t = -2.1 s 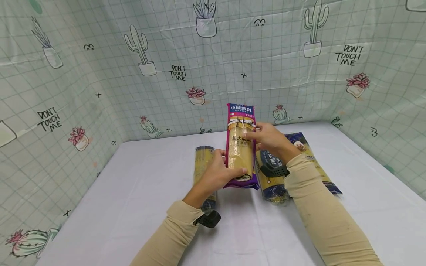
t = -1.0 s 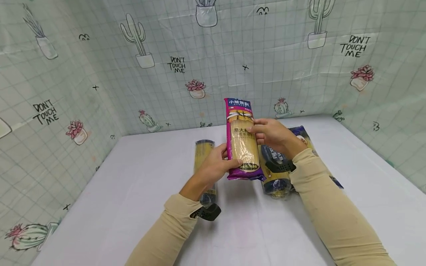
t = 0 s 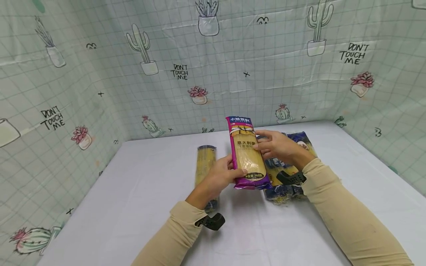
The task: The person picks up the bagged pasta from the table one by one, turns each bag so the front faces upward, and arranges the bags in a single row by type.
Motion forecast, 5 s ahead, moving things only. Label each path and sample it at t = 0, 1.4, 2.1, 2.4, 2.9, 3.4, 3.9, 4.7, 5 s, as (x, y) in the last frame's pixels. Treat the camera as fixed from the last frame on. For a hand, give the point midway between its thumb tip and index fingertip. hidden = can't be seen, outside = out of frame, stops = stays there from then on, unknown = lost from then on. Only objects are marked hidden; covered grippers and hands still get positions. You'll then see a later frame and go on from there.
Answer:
purple and pink spaghetti bag: (247, 152) (250, 162) (253, 164) (254, 166) stops
left hand: (247, 164) (251, 175) (252, 177) (253, 178) (254, 179) (253, 180) (252, 183) (241, 173) (234, 167)
right hand: (254, 138) (255, 142) (256, 145) (256, 146) (257, 147) (257, 149) (260, 146) (257, 148) (255, 147)

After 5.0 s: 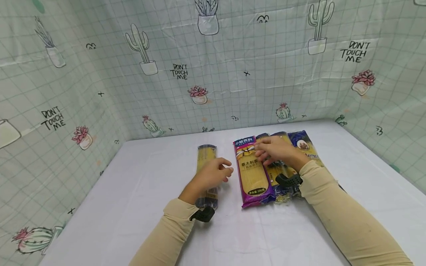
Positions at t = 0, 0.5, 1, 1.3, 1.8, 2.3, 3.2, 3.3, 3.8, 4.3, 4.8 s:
left hand: (234, 166) (218, 158) (206, 159) (204, 160) (202, 162) (204, 170) (210, 164) (211, 163) (212, 161) (208, 154) (203, 150)
right hand: (256, 146) (249, 149) (231, 165) (221, 176) (216, 183) (216, 184) (216, 178) stops

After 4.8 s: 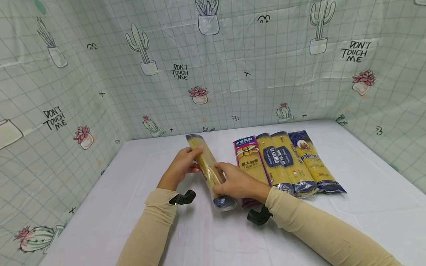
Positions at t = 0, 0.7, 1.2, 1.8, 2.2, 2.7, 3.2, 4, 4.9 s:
narrow clear spaghetti bag with navy ends: (210, 170) (207, 169) (205, 163) (205, 161) (207, 158) (209, 154) (215, 145) stops
left hand: (203, 150) (198, 148) (196, 141) (195, 139) (196, 136) (194, 134) (205, 132) (206, 132) (209, 133)
right hand: (216, 175) (215, 173) (213, 168) (215, 168) (215, 166) (216, 162) (222, 155) (221, 156) (220, 160)

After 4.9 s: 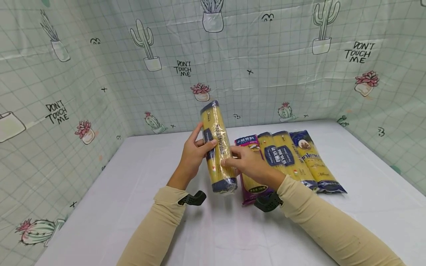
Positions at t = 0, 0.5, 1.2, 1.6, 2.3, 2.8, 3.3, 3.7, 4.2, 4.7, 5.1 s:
narrow clear spaghetti bag with navy ends: (218, 146) (219, 147) (224, 150) (226, 148) (226, 148) (226, 153) (226, 155) (227, 159) (230, 167) stops
left hand: (211, 131) (212, 130) (215, 133) (217, 136) (219, 139) (220, 141) (220, 143) (222, 148) (226, 154) (225, 158) (225, 160)
right hand: (222, 157) (222, 151) (225, 154) (228, 154) (229, 155) (230, 158) (231, 160) (233, 165) (236, 170) stops

